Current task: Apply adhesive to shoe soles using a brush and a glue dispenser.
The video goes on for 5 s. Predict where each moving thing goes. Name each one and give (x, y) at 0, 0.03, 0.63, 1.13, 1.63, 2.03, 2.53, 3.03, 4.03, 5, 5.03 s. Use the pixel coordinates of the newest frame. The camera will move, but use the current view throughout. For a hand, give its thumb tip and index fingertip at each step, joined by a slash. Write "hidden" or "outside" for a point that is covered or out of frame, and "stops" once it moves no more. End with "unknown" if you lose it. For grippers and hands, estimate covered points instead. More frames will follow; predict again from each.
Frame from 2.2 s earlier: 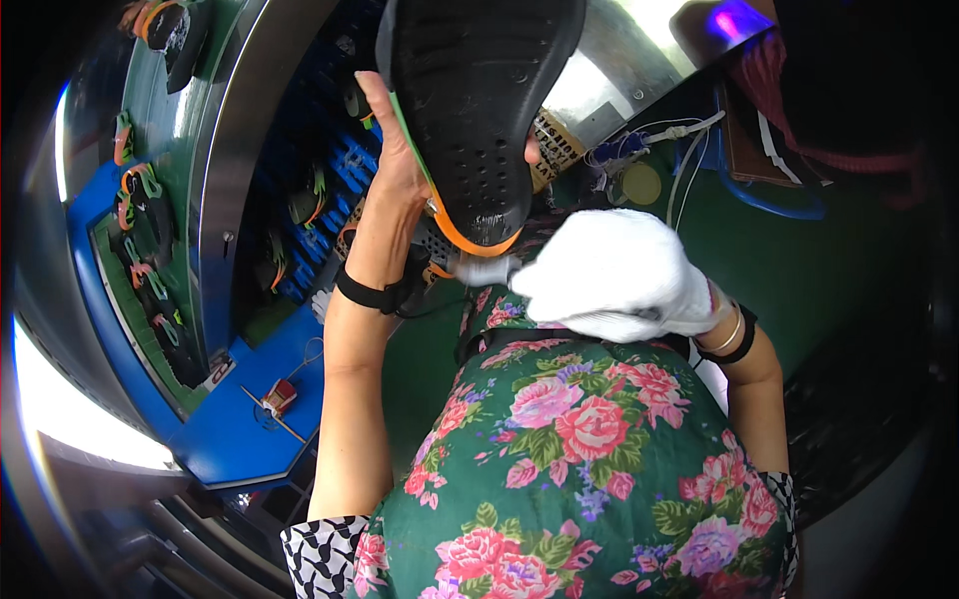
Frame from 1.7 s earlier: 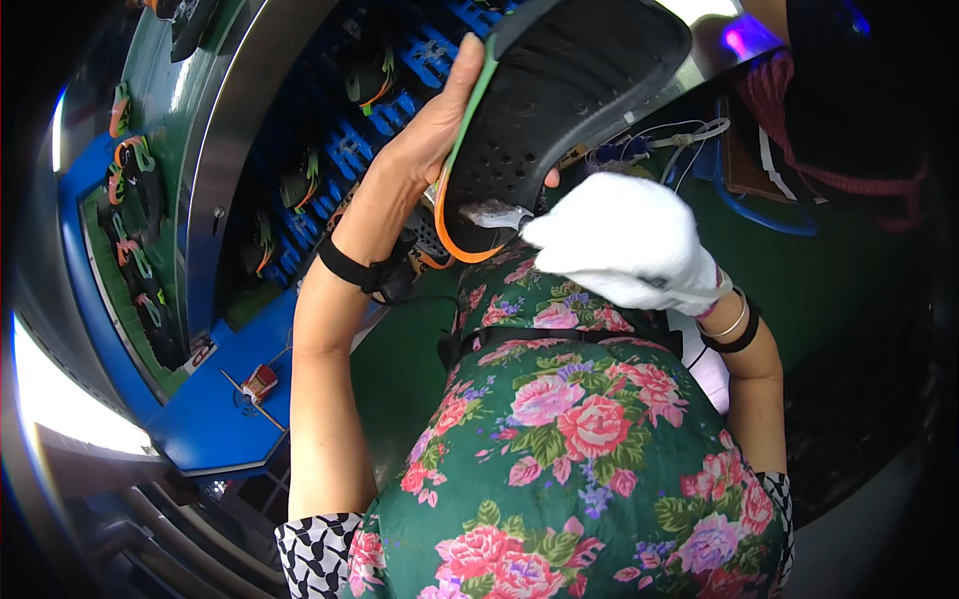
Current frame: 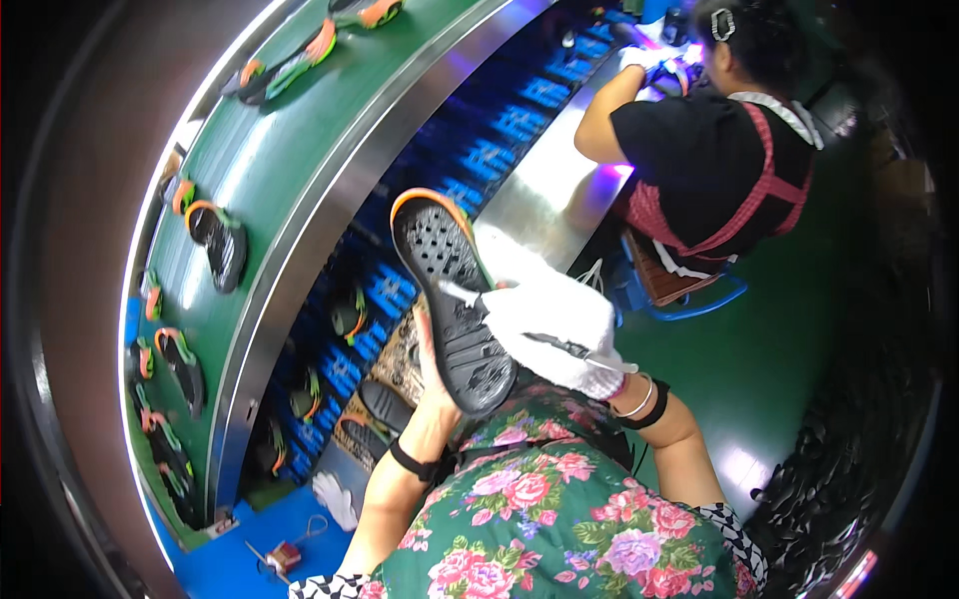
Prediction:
glue brush with feed tube: (482, 304) (478, 299) (446, 295) (438, 313) (463, 304) (454, 332) (468, 356) (465, 356) (482, 332) (543, 295) (540, 296)
black sole with orange-green trim: (454, 302) (450, 305) (447, 320) (435, 284) (412, 268) (404, 268) (401, 271) (431, 279) (441, 274) (296, 146) (288, 146)
left hand: (409, 313)/(475, 290) (408, 308)/(479, 284) (422, 330)/(476, 310) (401, 305)/(462, 275) (374, 288)/(454, 240) (367, 286)/(443, 241) (359, 289)/(438, 244) (366, 288)/(455, 256) (402, 288)/(458, 270) (247, 209)/(304, 154) (253, 191)/(313, 144)
right hand: (504, 328)/(497, 318) (504, 325)/(498, 318) (479, 329)/(464, 305) (465, 351)/(454, 336) (486, 333)/(482, 320) (479, 359)/(471, 348) (495, 366)/(494, 359) (494, 387)/(475, 379) (501, 350)/(496, 335) (557, 298)/(553, 292) (555, 298)/(552, 292)

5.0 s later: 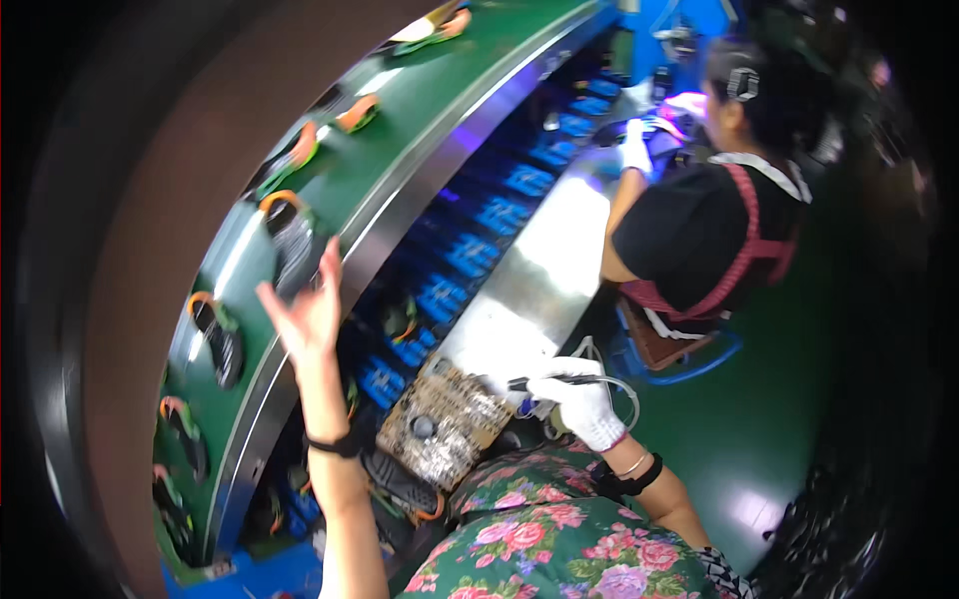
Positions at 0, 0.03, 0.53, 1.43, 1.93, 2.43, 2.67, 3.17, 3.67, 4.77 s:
glue brush with feed tube: (521, 385) (519, 385) (520, 387) (525, 368) (523, 360) (536, 354) (522, 363) (559, 361) (500, 413) (414, 404)
black sole with orange-green trim: (295, 247) (289, 244) (277, 223) stops
black sole with orange-green trim: (285, 162) (285, 162) hidden hidden (381, 116) (381, 116) (365, 172) (397, 266) (477, 408) (446, 394)
left hand: (254, 298)/(304, 250) (260, 280)/(312, 240) (294, 256)/(347, 219) (308, 152)/(289, 150) (393, 113)/(388, 128) (367, 105)/(368, 128) (330, 201)/(330, 210) (391, 310)/(386, 275) (468, 435)/(500, 409) (389, 416)/(441, 377)
right hand: (534, 387)/(531, 381) (533, 387)/(530, 382) (532, 386)/(528, 379) (537, 371)/(532, 362) (536, 363)/(531, 354) (550, 357)/(543, 347) (537, 363)/(529, 352) (579, 363)/(575, 350) (521, 421)/(510, 406) (449, 431)/(429, 418)

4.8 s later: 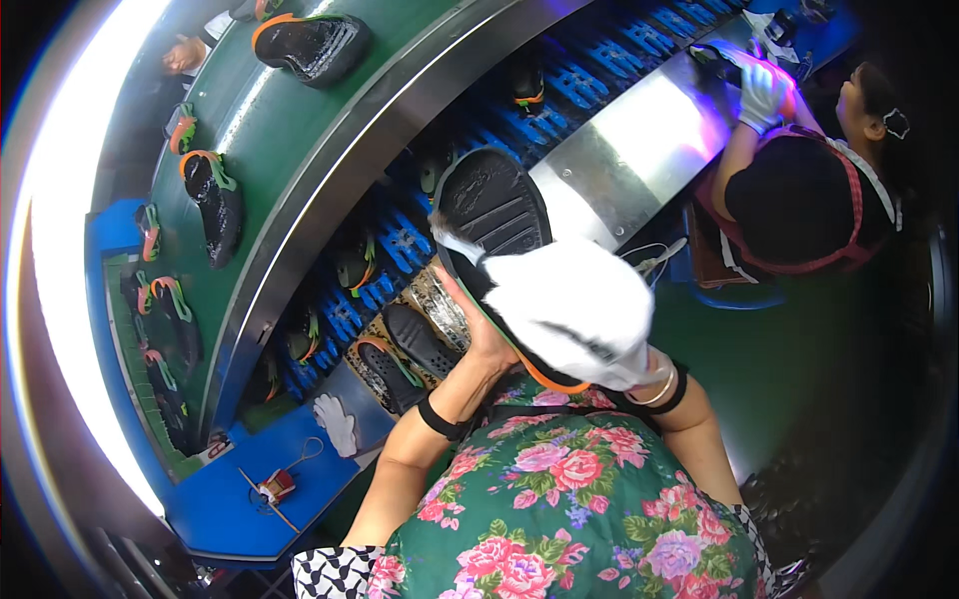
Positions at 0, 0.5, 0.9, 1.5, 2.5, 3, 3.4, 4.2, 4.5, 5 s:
glue brush with feed tube: (487, 262) (511, 248) (509, 274) (527, 301) (554, 325) (554, 336) (561, 341) (567, 331) stops
black sole with orange-green trim: (506, 258) (488, 270) (485, 262) (484, 266) (470, 245) (474, 244) (470, 243) (462, 230) (468, 221) (478, 210)
left hand: (429, 278)/(502, 237) (440, 272)/(510, 241) (450, 287)/(510, 258) (427, 263)/(530, 261) (380, 268)/(505, 218) (383, 276)/(502, 216) (371, 275)/(496, 204) (357, 276)/(500, 196) (363, 266)/(514, 214) (363, 260)/(518, 198)
right hand: (526, 306)/(508, 284) (541, 307)/(527, 289) (532, 336)/(516, 320) (549, 355)/(539, 337) (576, 358)/(574, 341) (581, 369)/(578, 359) (587, 367)/(584, 357) (594, 356)/(594, 348) stops

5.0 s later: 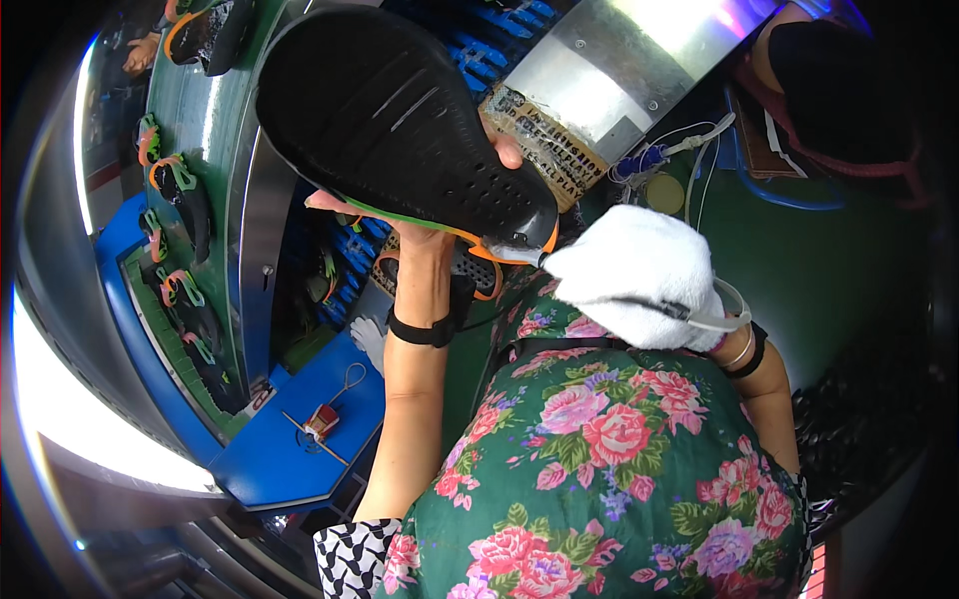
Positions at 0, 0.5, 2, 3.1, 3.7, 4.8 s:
glue brush with feed tube: (542, 261) (545, 261) (559, 232) (546, 235) (556, 276) (562, 155)
black sole with orange-green trim: (405, 135) (406, 136) (417, 126) (503, 132) (562, 153) (529, 151)
left hand: (296, 228)/(450, 108) (309, 207)/(432, 82) (311, 195)/(454, 92) (364, 103)/(542, 87) (495, 83)/(576, 117) (447, 153)/(522, 120)
right hand: (580, 291)/(572, 286) (580, 309)/(564, 305) (593, 270)/(591, 259) (583, 274)/(568, 268) (606, 303)/(588, 306) (597, 174)/(586, 157)

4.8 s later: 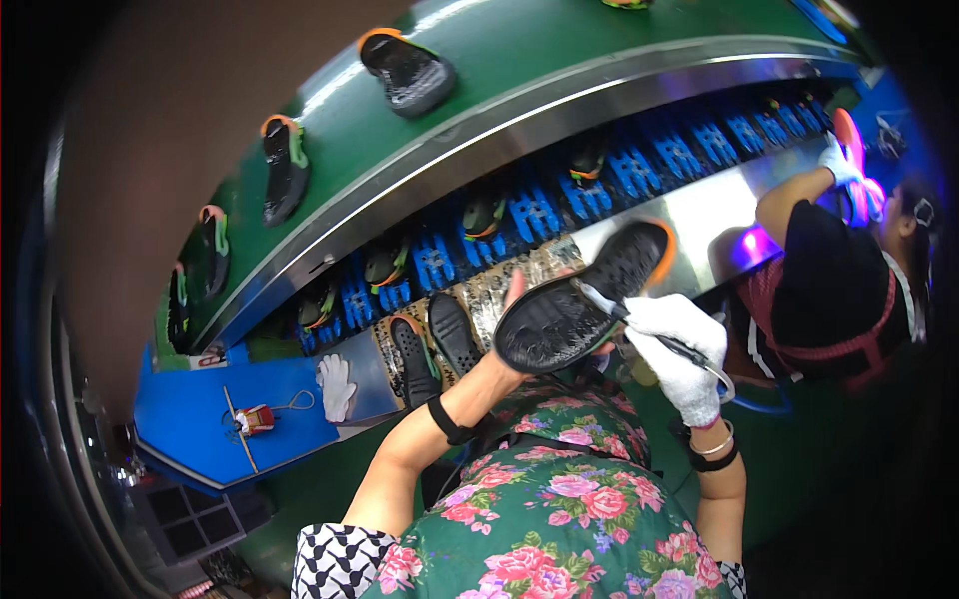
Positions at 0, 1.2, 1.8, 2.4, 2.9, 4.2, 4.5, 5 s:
glue brush with feed tube: (620, 313) (598, 280) (583, 315) (570, 361) (558, 358) (591, 321) (627, 254) (556, 375)
black sole with orange-green trim: (584, 299) (564, 259) (548, 250) (538, 249) (549, 268) (572, 287) (577, 302) (562, 258)
left hand: (528, 273)/(590, 276) (517, 258)/(592, 260) (489, 243)/(586, 229) (480, 244)/(577, 231) (473, 257)/(570, 253) (529, 265)/(583, 283) (532, 284)/(589, 303) (518, 244)/(571, 261)
right hand: (634, 333)/(636, 320) (605, 332)/(601, 320) (600, 348)/(601, 342) (586, 381)/(590, 371) (573, 399)/(563, 386) (608, 339)/(608, 329) (628, 291)/(624, 277) (579, 383)/(580, 370)

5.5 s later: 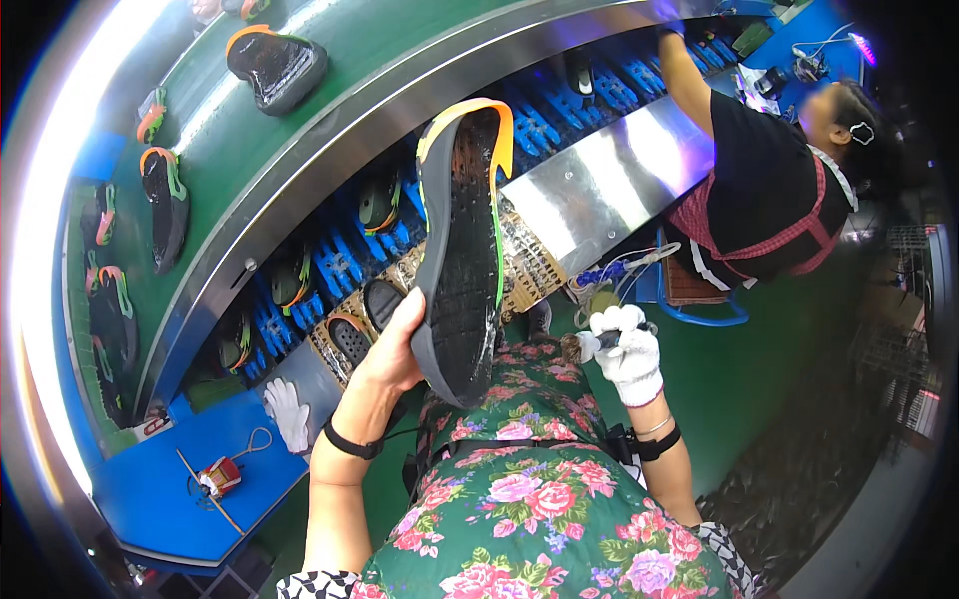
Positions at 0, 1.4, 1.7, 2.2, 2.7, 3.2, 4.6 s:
glue brush with feed tube: (607, 340) (589, 314) (571, 299) (571, 284) (612, 262) (500, 239) (352, 349)
black sole with orange-green trim: (462, 252) outside stops
black sole with orange-green trim: hidden outside outside (428, 4) (489, 113) (461, 269) (396, 322)
left hand: (402, 290)/(463, 271) outside outside (373, 78)/(375, 91) (466, 139)/(497, 143) (390, 242)/(488, 258) (343, 326)/(407, 306)
right hand: (624, 341)/(628, 339) (607, 317)/(608, 307) (589, 298)/(587, 286) (592, 285)/(589, 272) (635, 270)/(638, 252) (534, 263)/(517, 234) (395, 390)/(375, 372)

